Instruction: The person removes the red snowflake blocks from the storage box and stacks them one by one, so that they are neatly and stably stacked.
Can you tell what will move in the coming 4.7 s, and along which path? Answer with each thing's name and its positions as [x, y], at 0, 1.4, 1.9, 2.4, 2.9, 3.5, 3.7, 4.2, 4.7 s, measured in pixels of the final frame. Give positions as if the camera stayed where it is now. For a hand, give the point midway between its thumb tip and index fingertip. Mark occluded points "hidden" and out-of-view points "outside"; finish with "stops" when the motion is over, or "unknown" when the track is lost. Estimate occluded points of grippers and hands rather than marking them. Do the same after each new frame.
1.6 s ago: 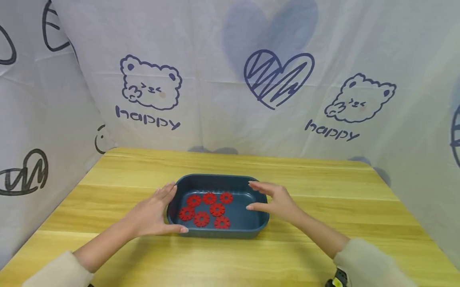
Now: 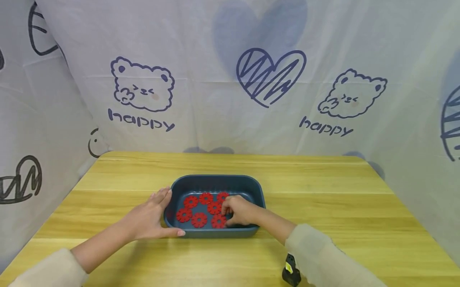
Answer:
red snowflake block: [219, 222] [224, 210] [235, 202] [250, 195] [268, 193] [287, 204] [290, 208] [293, 210] [292, 211]
right hand: [223, 217] [227, 206] [238, 200] [253, 195] [271, 196] [288, 206] [290, 208] [293, 210] [292, 213]

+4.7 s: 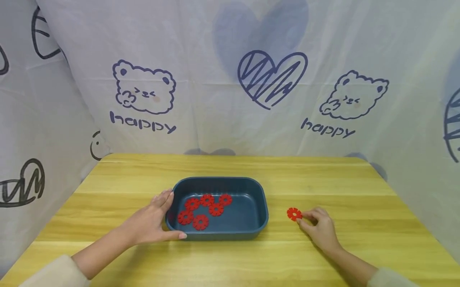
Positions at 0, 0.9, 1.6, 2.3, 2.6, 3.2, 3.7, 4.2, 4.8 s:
right hand: [294, 215] [286, 190] [245, 183] [225, 187] [227, 194] [226, 198] [227, 200] [227, 196] [231, 191]

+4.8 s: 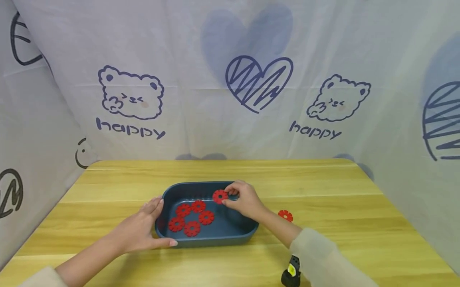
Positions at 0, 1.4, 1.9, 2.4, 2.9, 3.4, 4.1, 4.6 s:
red snowflake block: [220, 197] [271, 201] [282, 212] [286, 215] stops
right hand: [222, 195] [270, 201] [281, 211] [285, 214] stops

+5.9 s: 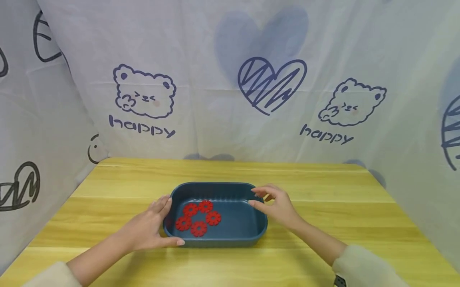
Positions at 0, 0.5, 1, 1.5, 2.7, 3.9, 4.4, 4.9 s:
red snowflake block: [213, 218] [213, 218] [213, 218] [214, 218] [215, 212] [242, 203] [269, 207] [287, 214]
right hand: [247, 194] [221, 204] [216, 210] [216, 215] [216, 209] [243, 203] [269, 207] [286, 213]

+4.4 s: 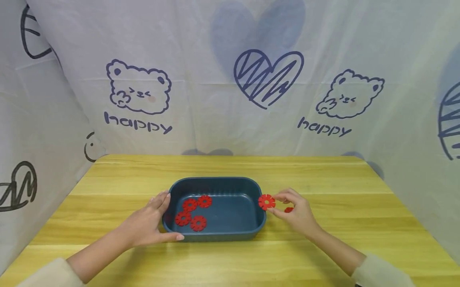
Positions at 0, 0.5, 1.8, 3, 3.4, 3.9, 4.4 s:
red snowflake block: [267, 202] [285, 208] [293, 212] stops
right hand: [267, 201] [284, 207] [292, 212] [291, 214] [294, 201] [272, 178] [233, 178]

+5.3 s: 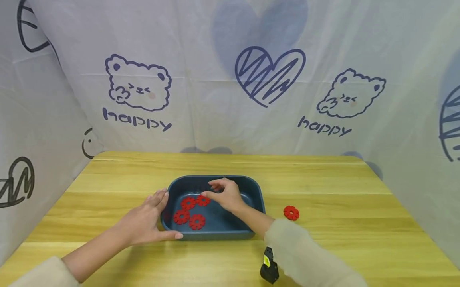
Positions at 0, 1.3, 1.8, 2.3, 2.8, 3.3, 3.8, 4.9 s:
red snowflake block: [203, 200] [204, 200] [204, 200] [207, 192] [213, 189] [228, 191] [243, 198] [279, 198]
right hand: [206, 187] [206, 199] [206, 197] [210, 191] [216, 188] [230, 191] [244, 198] [279, 199]

